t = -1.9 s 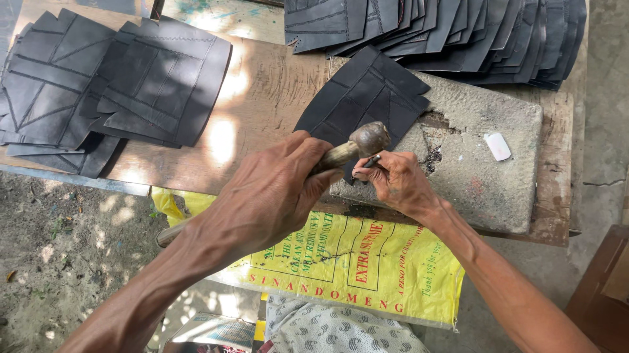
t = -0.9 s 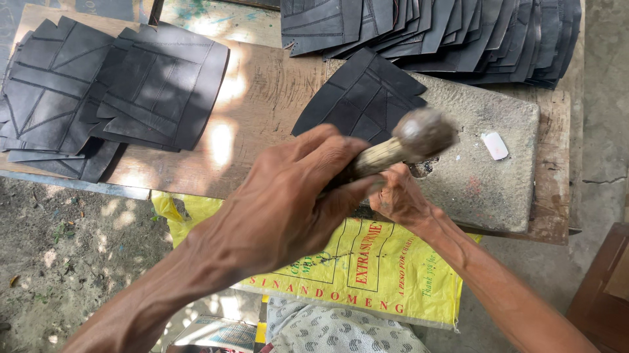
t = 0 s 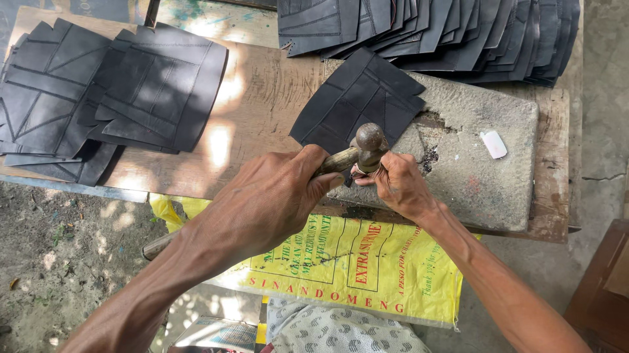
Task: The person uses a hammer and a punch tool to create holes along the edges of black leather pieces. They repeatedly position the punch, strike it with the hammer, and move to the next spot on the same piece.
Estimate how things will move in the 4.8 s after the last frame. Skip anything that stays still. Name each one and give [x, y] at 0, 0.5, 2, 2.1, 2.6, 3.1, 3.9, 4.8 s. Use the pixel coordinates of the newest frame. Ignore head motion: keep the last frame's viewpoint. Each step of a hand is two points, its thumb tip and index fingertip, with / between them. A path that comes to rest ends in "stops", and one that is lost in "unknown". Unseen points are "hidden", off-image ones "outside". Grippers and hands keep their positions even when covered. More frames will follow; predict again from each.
ball-peen hammer with wooden handle: [332, 164] [354, 147] [360, 151] [343, 161] [333, 158] [337, 157] [325, 150] [341, 152]
left hand: [333, 180]/[311, 189] [359, 179]/[351, 162] [379, 162]/[357, 156] [336, 170]/[323, 177] [334, 179]/[314, 182] [344, 175]/[324, 177] [323, 165]/[307, 166] [346, 170]/[327, 168]
right hand: [369, 163]/[361, 170] [368, 173]/[365, 168] [364, 173]/[363, 174] [358, 171]/[359, 167] [374, 153]/[362, 153] [365, 161]/[360, 161] [375, 164]/[371, 170] [377, 172]/[368, 172]

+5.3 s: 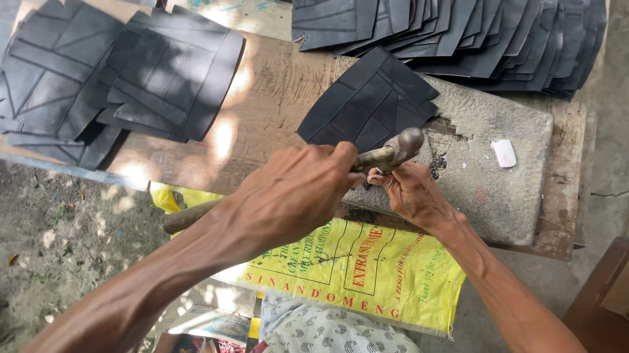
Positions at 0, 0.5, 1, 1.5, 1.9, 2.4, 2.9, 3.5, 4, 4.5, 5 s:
ball-peen hammer with wooden handle: [362, 162] [354, 159] [384, 153] [355, 164] [381, 155] [354, 163] [352, 163] [401, 143] [233, 160] [179, 196] [179, 196]
thin metal hole punch: [379, 173] [380, 171] [380, 172] [381, 172] [381, 171] [381, 171] [381, 171] [391, 167] [401, 164] [381, 228] [428, 184]
black stitched leather piece: [369, 104] [369, 104] [369, 104] [369, 104] [369, 104] [369, 104] [369, 104] [369, 104] [369, 104] [349, 108] [327, 108]
left hand: [352, 175]/[335, 174] [356, 178]/[328, 180] [387, 169]/[367, 165] [356, 181]/[327, 179] [382, 175]/[363, 166] [353, 181]/[323, 181] [353, 181]/[324, 176] [405, 165]/[395, 151] [239, 163]/[231, 153] [344, 154]/[326, 135] [290, 84]/[303, 62]
right hand: [382, 179]/[375, 167] [383, 167]/[374, 169] [381, 174]/[377, 174] [386, 165]/[375, 171] [382, 172]/[377, 168] [384, 163]/[377, 166] [384, 164]/[379, 166] [381, 176]/[380, 178] [406, 158]/[393, 161] [381, 232]/[371, 236] [430, 184]/[424, 181]

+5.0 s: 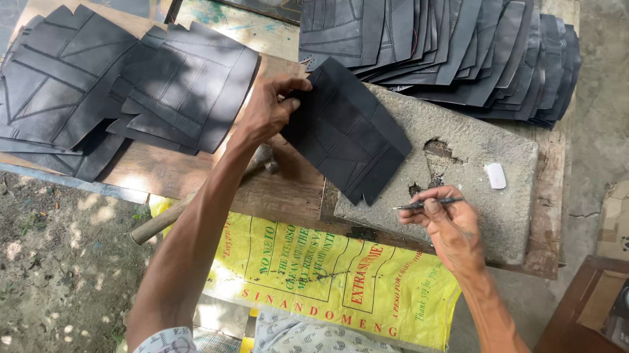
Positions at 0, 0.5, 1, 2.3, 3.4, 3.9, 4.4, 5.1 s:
ball-peen hammer with wooden handle: [181, 210] [181, 210] [228, 174] [351, 169] [372, 174] [359, 170] [417, 160] [361, 169]
thin metal hole punch: [429, 203] [386, 179] [382, 180] [382, 178] [378, 181] [385, 178] stops
black stitched leather piece: [346, 130] [361, 124] [391, 128] stops
left hand: [298, 104]/[312, 84] [302, 98]/[312, 77] [248, 182]/[226, 171] [353, 187]/[327, 189] [376, 187]/[349, 187] [358, 189]/[331, 191] [414, 187]/[389, 169] [360, 186]/[334, 190]
right hand: [431, 203]/[424, 199] [380, 179]/[378, 185] [379, 179]/[373, 183] [384, 178]/[374, 172] [373, 186]/[374, 186] [388, 173]/[376, 173] [388, 181]/[384, 178] [389, 169]/[378, 171]

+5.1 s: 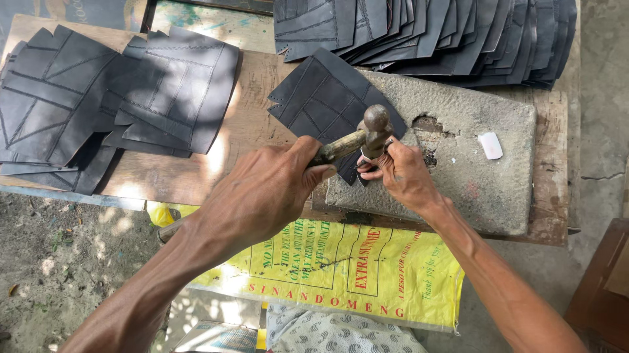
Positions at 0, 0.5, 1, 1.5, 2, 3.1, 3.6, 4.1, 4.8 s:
ball-peen hammer with wooden handle: [329, 153] [331, 155] [376, 134] [308, 157] [304, 158] [299, 116] [356, 143] [329, 157] [342, 159]
thin metal hole punch: [375, 157] [372, 163] [380, 161] [388, 159] [363, 163] [362, 165] [363, 165] [364, 165] [366, 170]
left hand: [331, 171]/[308, 177] [335, 174]/[309, 179] [384, 147]/[369, 140] [306, 172]/[292, 175] [302, 164]/[297, 168] [315, 129]/[294, 138] [370, 161]/[361, 147] [333, 174]/[309, 181] [333, 174]/[317, 177]
right hand: [375, 150]/[365, 154] [375, 154]/[364, 158] [371, 162]/[371, 171] [391, 154]/[384, 161] [362, 161]/[357, 166] [362, 166]/[355, 169] [372, 174]/[370, 177] [362, 161]/[358, 167] [365, 173]/[362, 163]

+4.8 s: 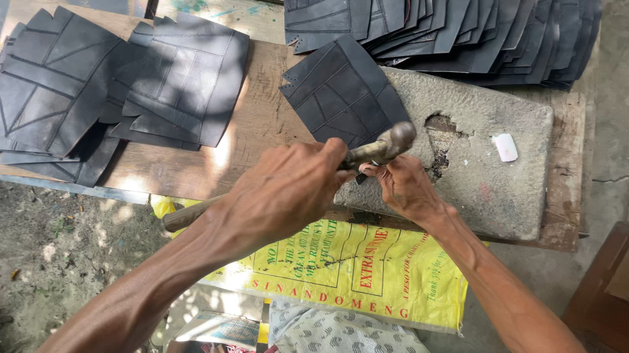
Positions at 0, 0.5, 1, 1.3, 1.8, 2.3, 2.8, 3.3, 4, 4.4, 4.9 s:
ball-peen hammer with wooden handle: [352, 157] [337, 152] [384, 143] [351, 158] [341, 157] [384, 153] [262, 174] [234, 195] stops
thin metal hole punch: [371, 168] [381, 159] [380, 164] [379, 166] [382, 160] [387, 163] [392, 166] [366, 237] [392, 210] [442, 204] [559, 163]
black stitched leather piece: [343, 98] [343, 98] [343, 98] [343, 98] [343, 98] [343, 98] [343, 98] [341, 114] outside stops
black stitched leather piece: [187, 79] [187, 79] [187, 79] [187, 79] [187, 79] [187, 79] [187, 79] [187, 79] [202, 92] [202, 91] [375, 142]
left hand: [341, 171]/[324, 174] [337, 168]/[316, 174] [399, 157]/[378, 146] [349, 175]/[327, 180] [343, 175]/[318, 176] [387, 171]/[376, 156] [271, 181]/[261, 163] [318, 147]/[316, 129] [197, 65]/[163, 47] [177, 50]/outside [365, 228]/[366, 198]
right hand: [371, 171]/[368, 161] [375, 159]/[374, 162] [376, 168]/[372, 166] [379, 157]/[373, 160] [381, 160]/[374, 158] [382, 166]/[376, 170] [394, 157]/[383, 162] [364, 235]/[359, 242] [352, 202]/[351, 207] [449, 200]/[437, 200] [562, 163]/[555, 162]

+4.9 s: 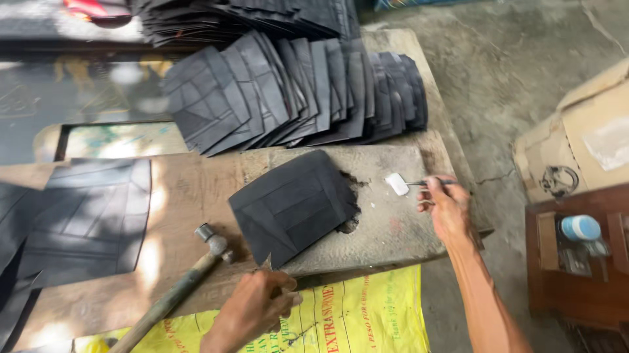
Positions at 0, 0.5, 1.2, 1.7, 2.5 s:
thin metal hole punch: [430, 182] [429, 185] [435, 204] [376, 222] [322, 233]
black stitched leather piece: [293, 207] [293, 207] [310, 198] [298, 204] [288, 192]
left hand: [299, 284]/[296, 258] [396, 188]/[405, 167] [299, 207]/[297, 193] [258, 238]/[256, 212] [275, 244]/[256, 228]
right hand: [432, 182]/[429, 183] [429, 184]/[425, 184] [439, 200]/[433, 198] [376, 221]/[372, 218] [319, 233]/[317, 236]

